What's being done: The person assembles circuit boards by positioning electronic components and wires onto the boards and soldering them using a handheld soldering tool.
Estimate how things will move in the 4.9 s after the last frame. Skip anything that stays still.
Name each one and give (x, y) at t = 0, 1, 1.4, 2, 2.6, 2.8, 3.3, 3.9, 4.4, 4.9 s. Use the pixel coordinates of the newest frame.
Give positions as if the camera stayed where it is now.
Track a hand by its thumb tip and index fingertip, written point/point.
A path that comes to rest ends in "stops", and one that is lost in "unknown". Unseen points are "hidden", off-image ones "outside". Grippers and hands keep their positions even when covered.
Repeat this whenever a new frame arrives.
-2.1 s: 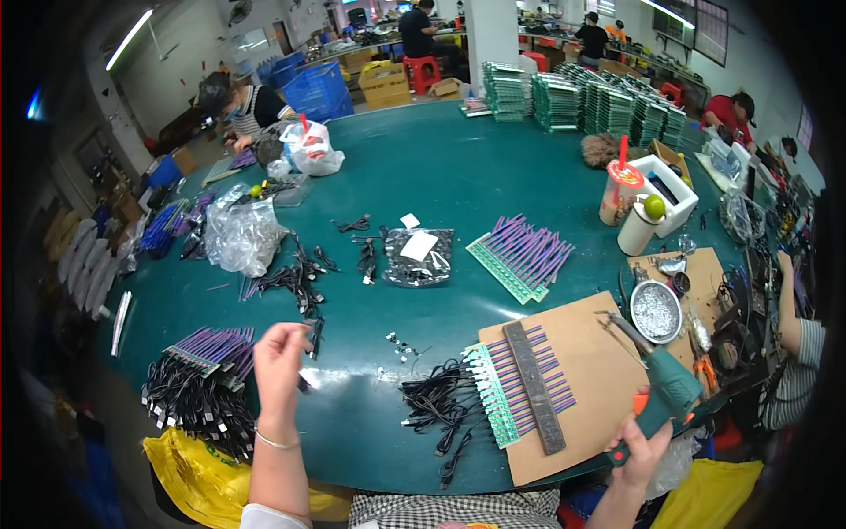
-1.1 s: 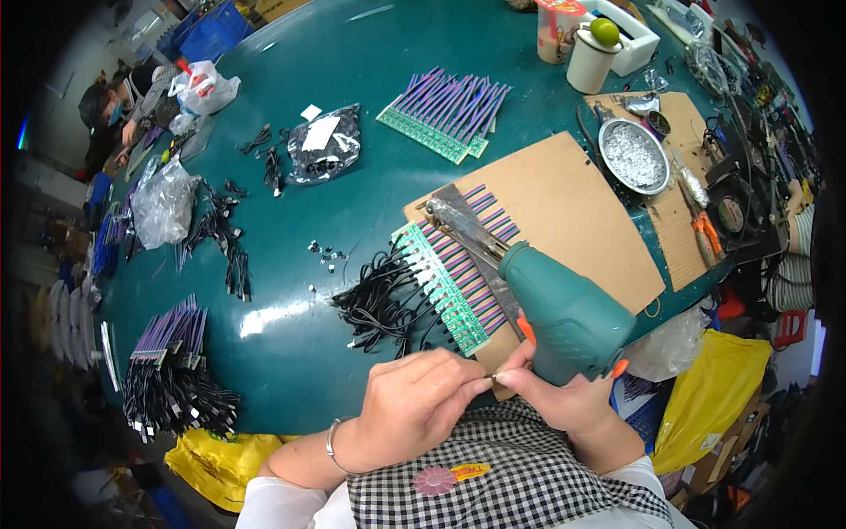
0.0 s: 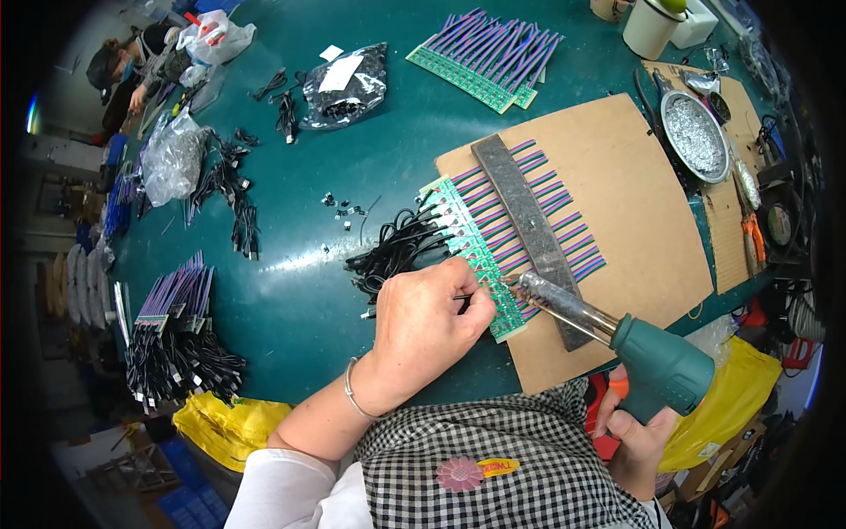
green soldering gun: (648, 357) (657, 357) (644, 360) (643, 361) (640, 360) (639, 363) (681, 338) (766, 238) (776, 296) (752, 290)
black USB cable: (461, 303) (462, 304) (456, 300) (454, 296) (454, 297) (455, 299) (455, 297) (440, 296) (420, 320) (415, 332)
left hand: (475, 287)/(466, 296) (476, 288)/(466, 297) (479, 295)/(462, 299) (476, 292)/(460, 297) (477, 292)/(461, 297) (476, 292)/(460, 298) (479, 288)/(461, 296) (465, 295)/(451, 298) (418, 337)/(418, 308) (252, 243)/(240, 242)
right hand: (610, 418)/(630, 359) (620, 418)/(634, 358) (605, 425)/(622, 370) (603, 421)/(620, 377) (600, 418)/(615, 378) (598, 422)/(613, 379) (638, 402)/(651, 346) (738, 253)/(741, 234) (729, 359)/(740, 295) (707, 357)/(721, 292)

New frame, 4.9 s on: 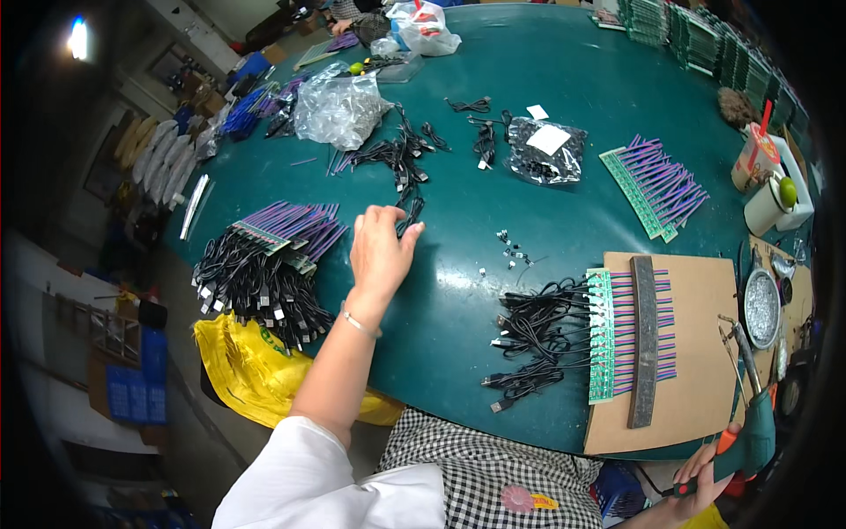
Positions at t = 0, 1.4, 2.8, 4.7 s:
green soldering gun: (756, 423) (666, 393) (693, 426) (673, 468)
black USB cable: (404, 221) (566, 413) (572, 367) (574, 365)
left hand: (414, 227)/(403, 219) (587, 421)/(586, 417) (589, 374)/(582, 373) (592, 370)/(582, 366)
right hand: (712, 461)/(735, 422) (602, 435)/(644, 391) (636, 457)/(674, 425) (628, 502)/(654, 467)

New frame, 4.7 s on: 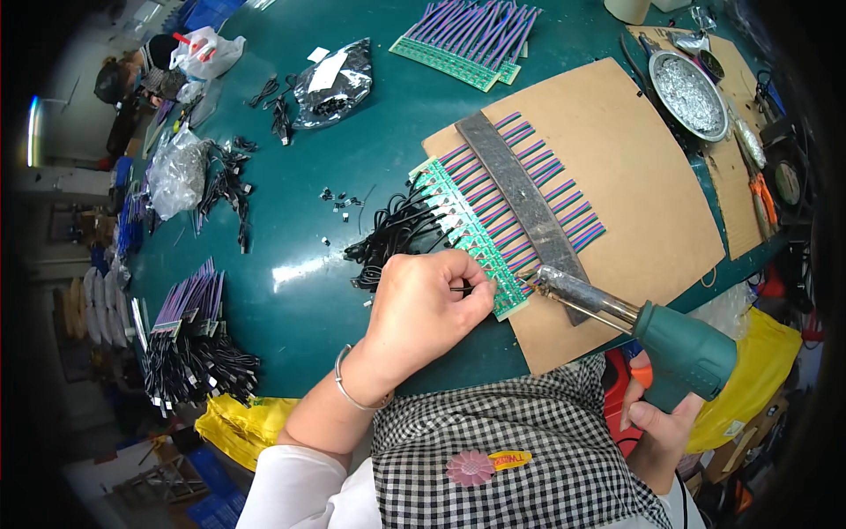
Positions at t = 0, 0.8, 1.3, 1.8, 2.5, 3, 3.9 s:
green soldering gun: (674, 344) (678, 339) (660, 346) (661, 346) (676, 333) (728, 303) (766, 249)
right hand: (631, 411)/(649, 350) (633, 404)/(652, 343) (617, 412)/(636, 356) (616, 414)/(635, 357) (633, 401)/(651, 343) (684, 379)/(688, 313) (732, 293)/(733, 248)

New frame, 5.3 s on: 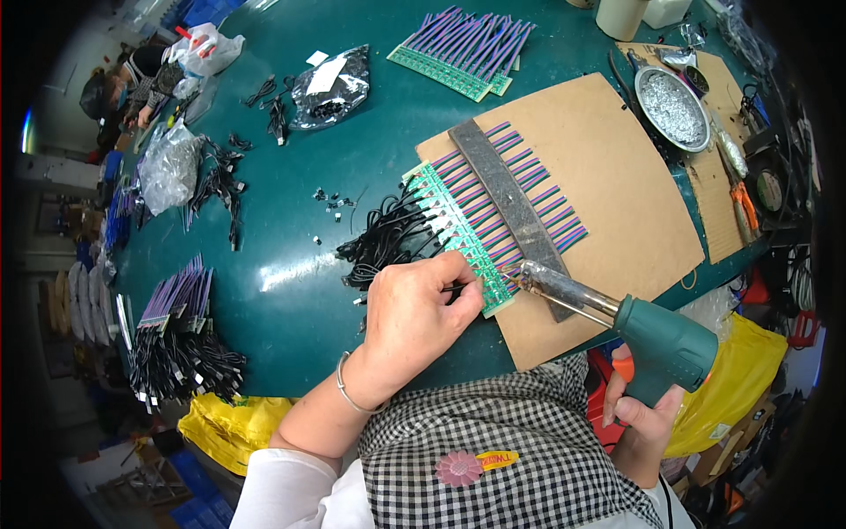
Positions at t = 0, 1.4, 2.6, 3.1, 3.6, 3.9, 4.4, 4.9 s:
green soldering gun: (657, 337) (772, 245) (717, 252) (637, 266) (565, 281) (598, 277) (581, 285) (594, 279)
black USB cable: (451, 291) (435, 292) (399, 309) stops
black USB cable: (234, 230) (234, 230) (250, 237) (368, 311) (466, 376) (447, 377) (446, 376) (448, 359)
left hand: (472, 282)/(462, 284) (439, 326)/(440, 282) (273, 233)/(255, 229) (382, 297)/(380, 301) (486, 372)/(476, 373) (481, 371)/(473, 370) (493, 367)/(489, 368) (484, 349)/(483, 349)
right hand: (621, 402)/(638, 339) (732, 292)/(741, 249) (661, 327)/(679, 266) (559, 349)/(584, 284) (516, 357)/(523, 319) (535, 359)/(567, 286) (510, 363)/(537, 303) (518, 361)/(549, 292)

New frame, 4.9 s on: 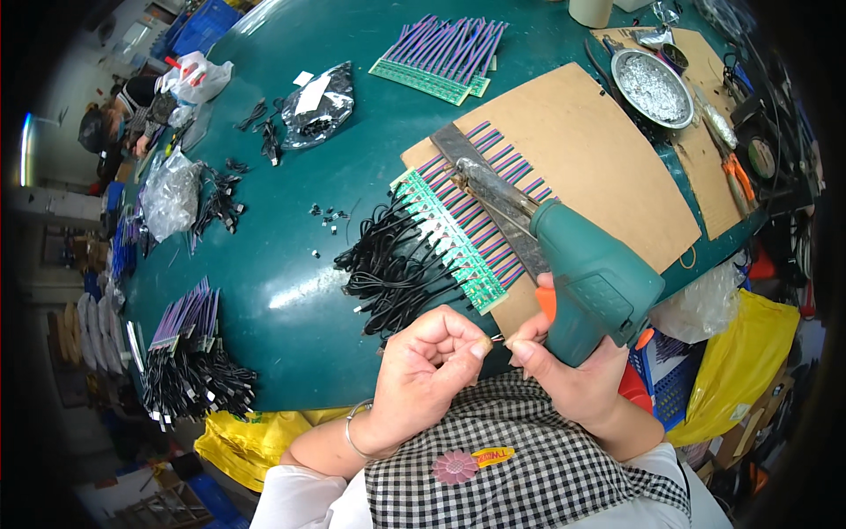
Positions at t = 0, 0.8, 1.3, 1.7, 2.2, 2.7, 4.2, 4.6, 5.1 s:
green soldering gun: (584, 267) (558, 262) (566, 265) (621, 256) (614, 267) (671, 304) (667, 336) (669, 340) (655, 345)
black USB cable: (443, 357) (455, 367) (453, 368) (445, 370) (448, 363) (443, 301) (449, 302) stops
left hand: (481, 346)/(479, 346) (493, 358)/(489, 355) (492, 351)/(488, 352) (481, 352)/(477, 353) (486, 349)/(479, 351) (468, 287)/(458, 296) (467, 289)/(459, 298) (471, 293)/(465, 300) (470, 296)/(460, 304)
right hand: (515, 355)/(541, 284) (518, 351)/(523, 336) (523, 349)/(523, 322) (548, 330)/(573, 267) (552, 324)/(558, 302) (613, 379)/(641, 303) (618, 401)/(637, 343) (623, 400)/(640, 350) (612, 403)/(628, 361)

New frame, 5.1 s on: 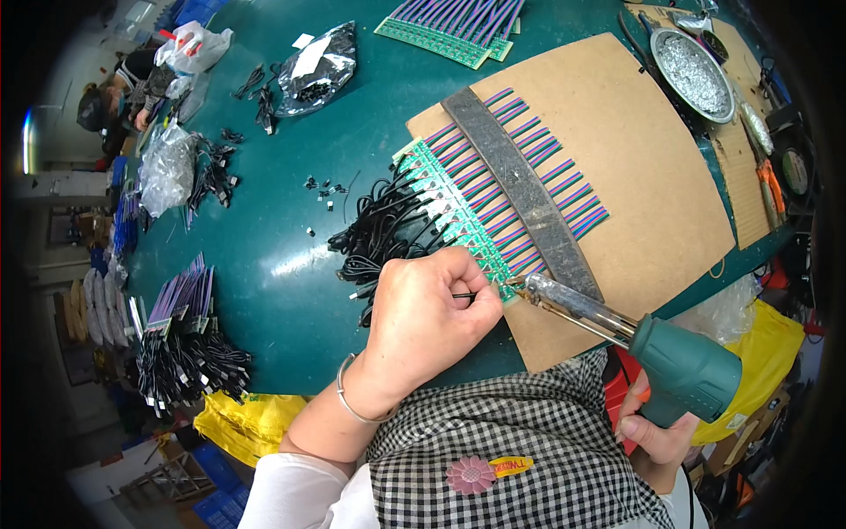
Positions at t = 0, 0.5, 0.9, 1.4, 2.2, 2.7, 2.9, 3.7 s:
green soldering gun: (675, 361) (696, 352) (682, 357) (687, 347) (729, 328) (730, 303) (724, 300) (742, 305)
black USB cable: (461, 296) (461, 296) (462, 297) (460, 295) (427, 320) (404, 329) stops
black USB cable: hidden hidden hidden hidden (219, 193) (219, 193) (227, 192) (244, 223)
left hand: (480, 289)/(469, 297) (481, 288)/(472, 296) (481, 287)/(473, 295) (483, 285)/(471, 294) (443, 332)/(435, 303) (252, 210)/(246, 207) (238, 191)/(222, 200) (242, 225)/(237, 218)
right hand: (623, 419)/(644, 374) (641, 417)/(659, 359) (630, 418)/(648, 368) (635, 416)/(656, 350) (678, 396)/(691, 326) (681, 388)/(694, 321) (674, 378)/(688, 318) (670, 379)/(689, 309)

